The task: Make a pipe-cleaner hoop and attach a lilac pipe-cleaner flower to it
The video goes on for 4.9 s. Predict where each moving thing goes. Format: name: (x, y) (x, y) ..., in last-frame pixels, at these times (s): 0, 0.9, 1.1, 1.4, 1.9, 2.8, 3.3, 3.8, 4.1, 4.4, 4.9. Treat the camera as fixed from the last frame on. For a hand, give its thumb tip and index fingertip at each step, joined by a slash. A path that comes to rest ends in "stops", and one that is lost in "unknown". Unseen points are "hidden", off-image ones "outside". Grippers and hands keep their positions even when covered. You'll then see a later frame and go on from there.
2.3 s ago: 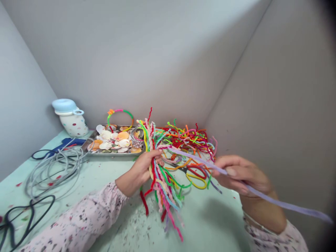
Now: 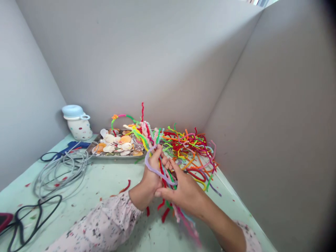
lilac pipe cleaner: (171, 183) (190, 184) (199, 172) (197, 165) (192, 163) (205, 173) (188, 187) (170, 199) (164, 180) (163, 181) (163, 184)
bunch of multicoloured pipe cleaners: (164, 172) (172, 171) (177, 159) (179, 155) (184, 158) stops
left hand: (164, 144)/(162, 157) (160, 139)/(156, 155) (170, 146)/(169, 149) (171, 148)/(170, 150) (170, 160)/(170, 159) unknown
right hand: (160, 191)/(165, 163) (187, 202)/(189, 200) (195, 173)/(191, 168) (195, 164)/(193, 158) (194, 163)/(193, 148) (211, 174)/(202, 172) (189, 183)/(185, 184) (166, 203)/(165, 203) (167, 186)/(166, 189) (168, 186)/(164, 183) (165, 187)/(163, 186)

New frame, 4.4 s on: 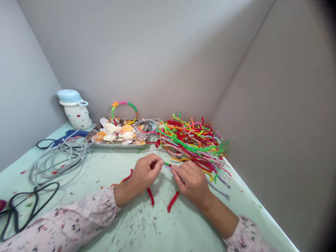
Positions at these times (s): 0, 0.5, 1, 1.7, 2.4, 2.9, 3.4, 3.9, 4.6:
left hand: (162, 163)/(163, 167) (165, 168)/(166, 172) (164, 163)/(163, 171) (165, 168)/(168, 168) (165, 168)/(165, 172) (164, 165)/(165, 168) (163, 162)/(162, 165) (166, 166)/(167, 170) (168, 169)/(170, 175)

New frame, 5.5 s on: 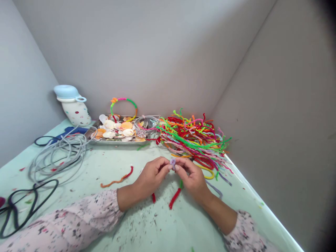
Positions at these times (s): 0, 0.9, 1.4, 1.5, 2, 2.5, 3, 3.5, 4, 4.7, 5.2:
left hand: (171, 166)/(170, 171) (174, 168)/(172, 173) (173, 167)/(171, 172) (174, 168)/(171, 173) (175, 169)/(174, 169) (172, 165)/(170, 166) (173, 164)/(175, 162) (172, 164)/(169, 166) (176, 169)/(171, 167) (175, 170)/(175, 167) (174, 171)/(173, 170)

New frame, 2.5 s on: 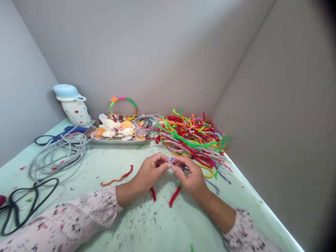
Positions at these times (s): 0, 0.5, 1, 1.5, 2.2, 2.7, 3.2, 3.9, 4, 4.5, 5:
lilac pipe cleaner: (172, 160) (171, 161) (172, 161) (174, 161) (171, 162) (172, 166) (174, 169) (167, 168) (167, 170) (169, 168) (166, 173)
left hand: (172, 164)/(170, 165) (172, 163)/(174, 161) (172, 163)/(169, 164) (175, 168)/(171, 166) (175, 168)/(174, 165) (173, 169)/(172, 168) (173, 166)/(172, 167) (164, 161)/(165, 163) (163, 162)/(164, 164) (164, 165)/(167, 168) (164, 160)/(165, 164)
right hand: (174, 167)/(173, 161) (176, 166)/(172, 157) (179, 165)/(174, 157) (177, 163)/(176, 163) (176, 167)/(170, 163) (177, 169)/(172, 157) (179, 166)/(173, 161) (170, 159)/(168, 160) (170, 159)/(170, 162) (170, 161)/(171, 165) (170, 163)/(165, 159)

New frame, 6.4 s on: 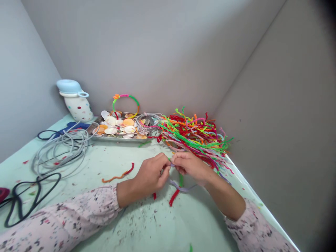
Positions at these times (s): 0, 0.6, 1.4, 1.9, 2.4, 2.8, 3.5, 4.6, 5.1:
lilac pipe cleaner: (171, 179) (170, 172) (171, 173) (167, 164) (170, 161) (172, 163) (171, 168) (162, 176) (161, 176)
left hand: (168, 168)/(169, 170) (168, 159)/(169, 159) (171, 161)/(171, 163) (165, 155)/(164, 157) (165, 154)/(163, 157) (164, 155)/(164, 158) (164, 154)/(162, 158) (168, 159)/(166, 162) (168, 158)/(166, 161)
right hand: (173, 160)/(176, 166) (167, 166)/(168, 170) (172, 156)/(169, 156) (166, 164)/(166, 167) (170, 159)/(170, 162) (171, 157)/(171, 160) (170, 156)/(170, 160) (172, 156)/(172, 157) (171, 155)/(171, 157)

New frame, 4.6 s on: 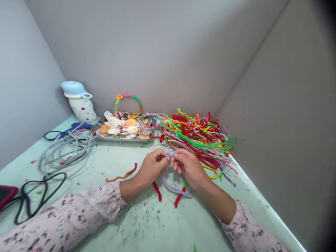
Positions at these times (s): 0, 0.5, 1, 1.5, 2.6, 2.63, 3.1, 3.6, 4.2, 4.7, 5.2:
lilac pipe cleaner: (164, 175) (164, 175) (164, 175) (162, 176) (166, 179) (166, 179) (162, 179) (162, 179) (161, 182) (161, 187) (157, 180)
right hand: (174, 155)/(175, 156) (173, 155)/(174, 157) (173, 155)/(173, 156) (174, 156)/(172, 153) (172, 158)/(169, 156) (172, 158)/(169, 155) (175, 160)/(169, 154) (177, 161)/(171, 158) (175, 164)/(171, 164) (174, 162)/(174, 166) (178, 162)/(171, 159)

